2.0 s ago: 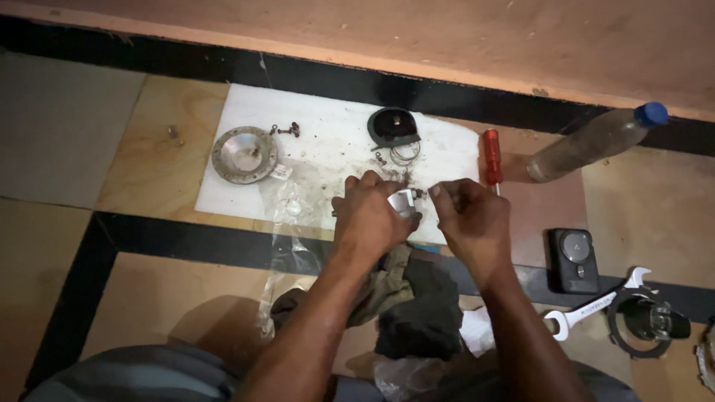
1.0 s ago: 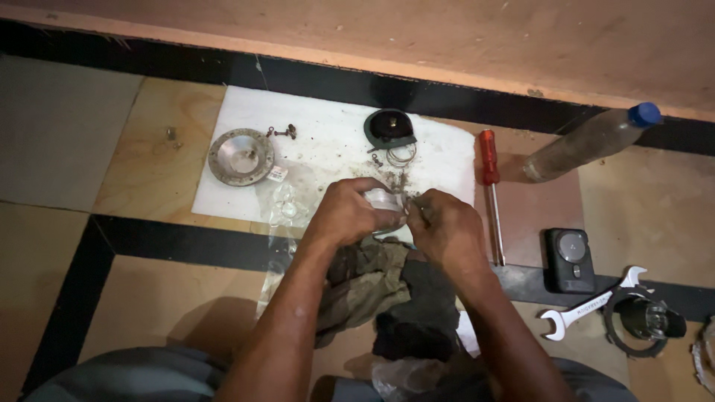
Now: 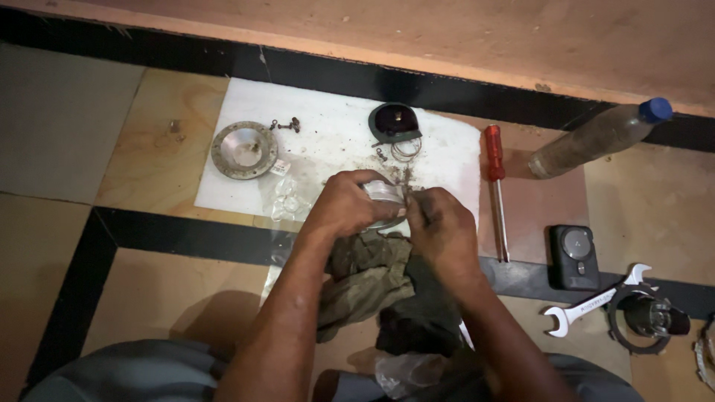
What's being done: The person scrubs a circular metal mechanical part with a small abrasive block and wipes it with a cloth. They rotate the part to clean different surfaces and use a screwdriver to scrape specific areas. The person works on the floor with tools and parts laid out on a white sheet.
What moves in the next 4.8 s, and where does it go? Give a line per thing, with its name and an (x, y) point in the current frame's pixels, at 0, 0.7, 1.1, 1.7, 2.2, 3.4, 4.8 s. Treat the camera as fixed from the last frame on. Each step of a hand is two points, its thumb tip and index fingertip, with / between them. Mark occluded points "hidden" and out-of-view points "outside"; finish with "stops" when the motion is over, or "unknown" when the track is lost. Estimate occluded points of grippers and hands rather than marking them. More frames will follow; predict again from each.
round silver metal housing: (384, 203) (384, 203) (375, 210) (373, 227) (381, 221) (388, 223) (370, 166)
small dark abrasive block: (408, 197) (407, 194) (426, 191) (409, 200) (418, 192) (426, 184) (471, 240)
left hand: (399, 215)/(389, 187) (402, 214)/(389, 187) (394, 204)/(391, 185) (389, 196)/(391, 188) (385, 181)/(398, 181) (375, 168)/(402, 180) (347, 152)/(343, 138)
right hand: (409, 200)/(416, 200) (409, 195)/(414, 191) (435, 199)/(436, 196) (413, 211)/(417, 206) (434, 201)/(432, 188) (439, 194)/(439, 184) (382, 265)/(380, 252)

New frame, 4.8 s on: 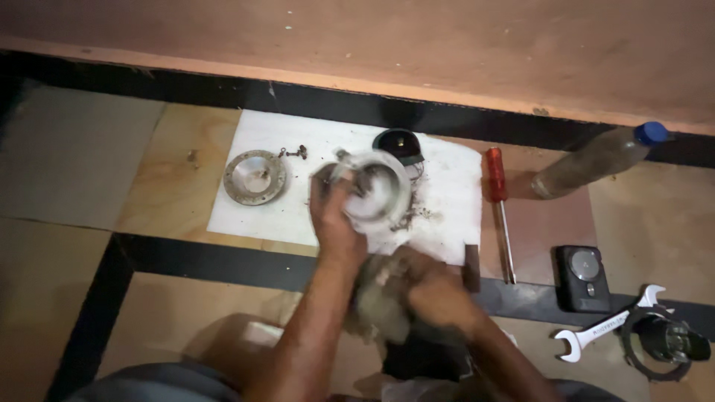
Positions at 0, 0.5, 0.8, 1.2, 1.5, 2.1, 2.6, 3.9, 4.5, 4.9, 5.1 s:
round silver metal housing: (373, 191) (361, 187) (416, 215) (392, 203) (396, 220) (402, 223) (401, 217) (387, 224) stops
red-handled screwdriver: (499, 198) (499, 198) (499, 198) (499, 198) (499, 198) (499, 198) (499, 198) (469, 162) (444, 142) (432, 141) (439, 144)
olive-green cloth rag: (380, 296) (370, 331) stops
left hand: (351, 178)/(347, 165) (327, 171)/(336, 156) (389, 181)/(396, 175) (334, 176)/(391, 160) (361, 180)/(409, 167) (348, 180)/(408, 166) (378, 174)/(400, 184) (390, 262)/(390, 191) stops
right hand: (387, 288)/(385, 274) (440, 239)/(444, 229) (430, 217)/(419, 207) (437, 250)/(481, 189) (384, 274)/(424, 203) (386, 266)/(450, 184) (384, 253)/(430, 196) (410, 201)/(417, 197) (396, 197)/(406, 196) stops

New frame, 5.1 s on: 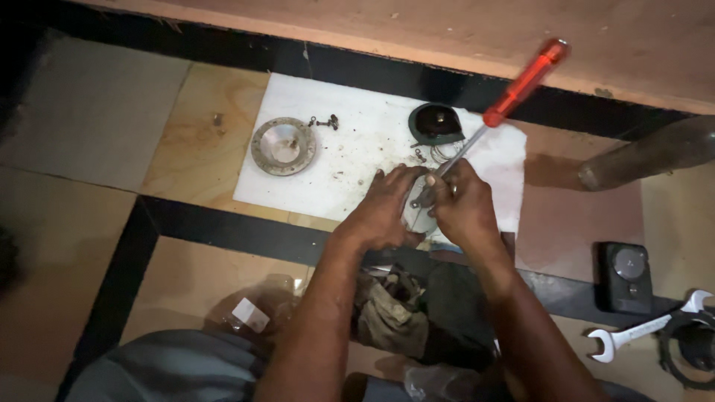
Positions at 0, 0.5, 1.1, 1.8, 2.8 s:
round silver metal housing: (417, 205) (418, 205) (418, 206) (416, 205) (412, 190)
red-handled screwdriver: (490, 121) (483, 117) (482, 116) (517, 115) (527, 187)
olive-green cloth rag: (392, 313) (392, 313) (392, 313) (392, 313) (469, 237)
left hand: (416, 247)/(421, 169) (417, 249)/(421, 169) (418, 250)/(421, 169) (410, 255)/(407, 170) (377, 187)/(398, 154)
right hand: (429, 177)/(437, 177) (430, 178)/(439, 182) (429, 178)/(438, 178) (473, 185)/(481, 191) (531, 211)/(497, 196)

